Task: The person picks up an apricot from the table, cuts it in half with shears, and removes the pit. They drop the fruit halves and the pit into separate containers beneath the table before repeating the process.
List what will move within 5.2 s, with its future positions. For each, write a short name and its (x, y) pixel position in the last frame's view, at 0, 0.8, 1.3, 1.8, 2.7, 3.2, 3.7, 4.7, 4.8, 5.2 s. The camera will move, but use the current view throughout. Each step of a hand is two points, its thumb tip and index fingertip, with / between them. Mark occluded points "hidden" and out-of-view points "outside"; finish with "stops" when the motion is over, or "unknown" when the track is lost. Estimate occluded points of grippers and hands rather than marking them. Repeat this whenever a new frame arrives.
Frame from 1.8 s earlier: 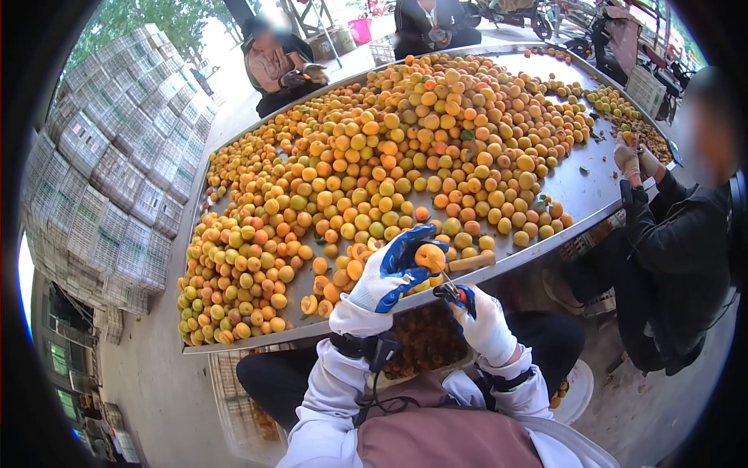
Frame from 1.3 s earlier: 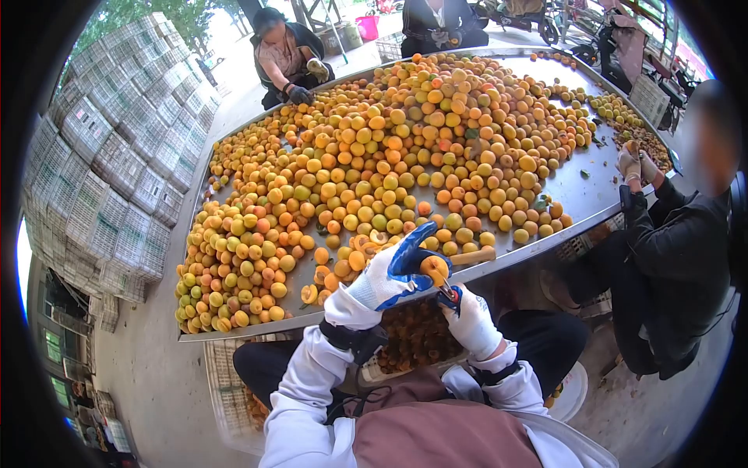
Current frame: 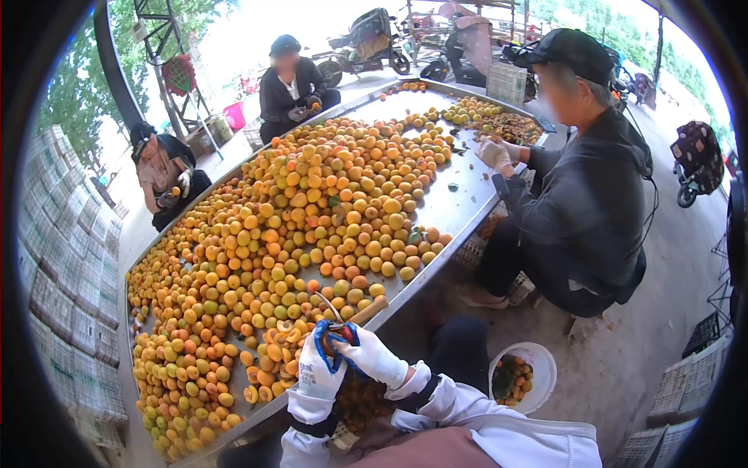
red-handled cutting shears: (340, 324) (331, 325) (299, 346) (358, 318) (334, 290) (338, 307) (344, 307) (322, 341) (314, 356) (305, 372)
orange apricot: (334, 342) (318, 348) (278, 345) (336, 376) (234, 420) (187, 433) hidden hidden hidden hidden
yellow-orange apricot: hidden hidden hidden hidden hidden hidden hidden (260, 326) (268, 341) (262, 363)
left hand: (342, 350)/(325, 324) (306, 340)/(307, 331) (261, 342)/(278, 332) (331, 349)/(329, 338) (273, 281)/(289, 297) (170, 414)/(175, 411) (243, 313)/(227, 295) (247, 332)/(252, 314) (254, 348)/(258, 328) (252, 365)/(261, 348)
right hand: (333, 339)/(330, 333) (324, 334)/(317, 335) (302, 355)/(301, 344) (341, 316)/(330, 330) (318, 288)/(315, 294) (326, 307)/(327, 315) (332, 310)/(328, 306) (318, 354)/(313, 350) (312, 367)/(309, 364) (310, 385)/(304, 382)

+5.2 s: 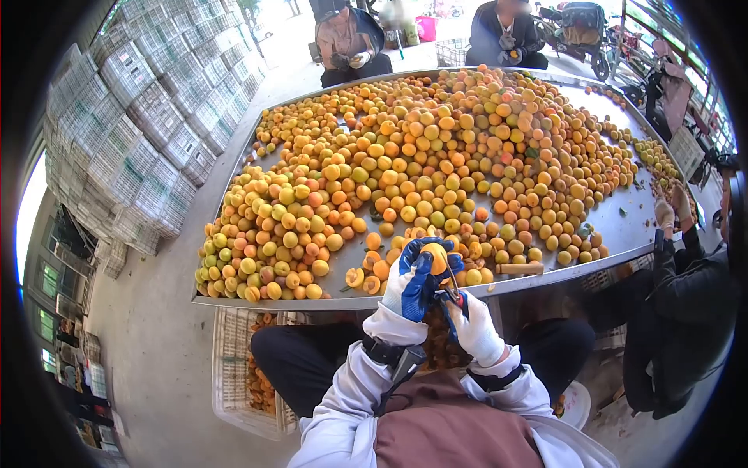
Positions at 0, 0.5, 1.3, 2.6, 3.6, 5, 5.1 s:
red-handled cutting shears: (455, 291) (467, 289) (486, 290) (510, 266) (528, 260) (535, 258) (536, 260)
yellow-orange apricot: (434, 259) (454, 254) (482, 263) (480, 268) (508, 270) (490, 264) (495, 264)
left hand: (426, 255)/(438, 243) (453, 250)/(460, 244) (487, 272)/(488, 263) (487, 277)/(486, 232) (516, 278)/(510, 260) (485, 246)/(488, 233) (488, 239)/(497, 235)
right hand: (450, 306)/(445, 300) (458, 301)/(452, 298) (474, 295)/(467, 290) (504, 266)/(506, 271) (523, 260)/(506, 260) (514, 258)/(514, 252) (517, 257)/(517, 247)

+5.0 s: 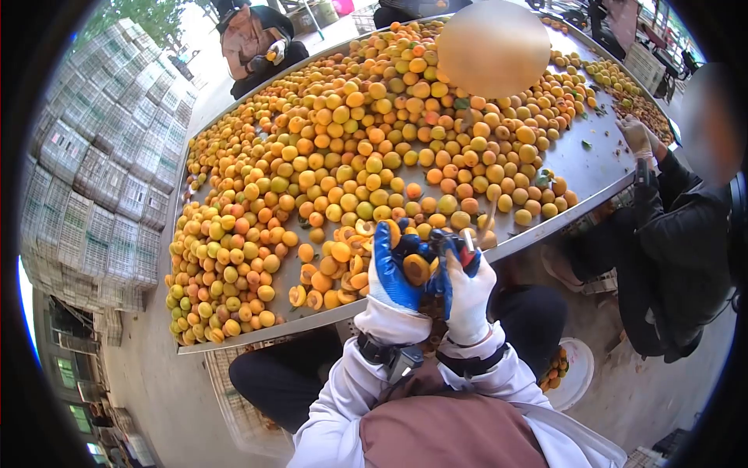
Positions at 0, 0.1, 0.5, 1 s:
red-handled cutting shears: (470, 243) (474, 246) (526, 250) (527, 242)
yellow-orange apricot: (413, 266) (420, 264) (413, 259) (441, 240)
left hand: (399, 247)/(405, 227) (401, 238)/(417, 226) (398, 232)/(417, 226) (430, 223)/(448, 223)
right hand: (442, 251)/(442, 242) (447, 247)/(446, 234) (501, 242)/(486, 245) (511, 225)/(491, 235)

